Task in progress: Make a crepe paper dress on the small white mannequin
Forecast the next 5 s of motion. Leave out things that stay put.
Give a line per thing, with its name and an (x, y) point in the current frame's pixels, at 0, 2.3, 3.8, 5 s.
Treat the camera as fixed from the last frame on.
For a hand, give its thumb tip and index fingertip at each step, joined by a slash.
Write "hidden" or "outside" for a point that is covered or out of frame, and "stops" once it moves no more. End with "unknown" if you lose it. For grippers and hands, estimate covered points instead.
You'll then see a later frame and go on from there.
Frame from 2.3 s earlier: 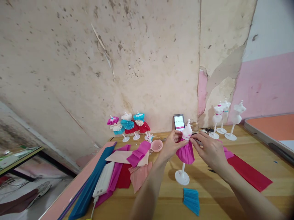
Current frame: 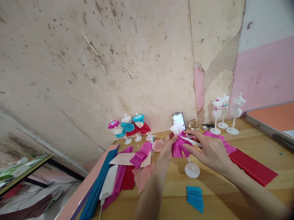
small white mannequin with magenta crepe skirt: (181, 143) (186, 146) (180, 140) (151, 131)
left hand: (178, 135)/(177, 132) (180, 137)/(181, 133) (186, 138)/(183, 133) (146, 125)/(149, 122)
right hand: (188, 143)/(188, 133) (192, 138)/(194, 138) (189, 139)/(188, 139) (191, 135)/(189, 130)

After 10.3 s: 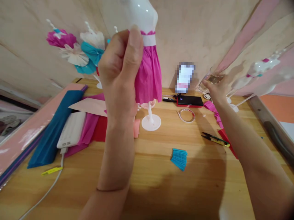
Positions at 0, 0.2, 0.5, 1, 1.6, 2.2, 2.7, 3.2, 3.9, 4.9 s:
small white mannequin with magenta crepe skirt: (147, 66) (150, 67) (151, 68) (172, 76) (204, 118) (200, 121) (204, 113) (198, 110) (197, 112) (199, 115)
left hand: (124, 32)/(131, 56) (140, 33)/(153, 53) (148, 37)/(158, 56) (172, 50)/(178, 49) (212, 97)/(210, 97) (190, 110)/(187, 110) (194, 101)/(193, 104) (191, 97)/(192, 100) (191, 98)/(191, 103) (204, 97)/(196, 103)

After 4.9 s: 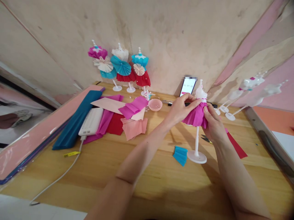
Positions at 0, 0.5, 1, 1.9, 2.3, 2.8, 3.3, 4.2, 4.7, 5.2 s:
small white mannequin with magenta crepe skirt: (198, 114) (201, 113) (200, 115) (204, 116) (203, 115) (202, 116) (204, 115) (202, 116) (204, 116) (202, 116)
left hand: (201, 100)/(196, 104) (202, 100)/(199, 104) (203, 101)/(198, 105) (214, 106)/(205, 109) (207, 106)/(204, 110) (206, 105)/(203, 109) (206, 106)/(203, 110) (201, 108)/(200, 110) (204, 108)/(202, 110) (201, 109)/(200, 110)

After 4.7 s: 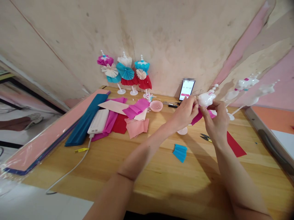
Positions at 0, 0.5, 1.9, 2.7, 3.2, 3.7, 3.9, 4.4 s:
small white mannequin with magenta crepe skirt: (199, 112) (197, 113) (197, 112) (196, 120) (195, 119) stops
right hand: (202, 108)/(208, 103) (201, 108)/(205, 104) (202, 107)/(207, 102) (205, 107)/(201, 107) stops

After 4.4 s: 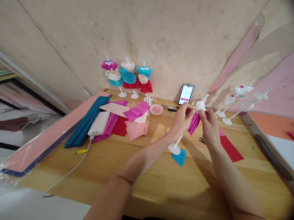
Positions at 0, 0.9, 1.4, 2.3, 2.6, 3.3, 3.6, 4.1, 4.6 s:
small white mannequin with magenta crepe skirt: (193, 121) (193, 122) (191, 122) (197, 119) (198, 117) (191, 122) (190, 123) (191, 122) (189, 124)
right hand: (202, 111)/(201, 112) (203, 111)/(201, 112) (201, 112)/(201, 113) (203, 112)/(207, 109) (199, 114)/(206, 108) (200, 112)/(199, 112) (201, 111)/(198, 113) (199, 112)/(200, 111) (200, 113)/(192, 116)

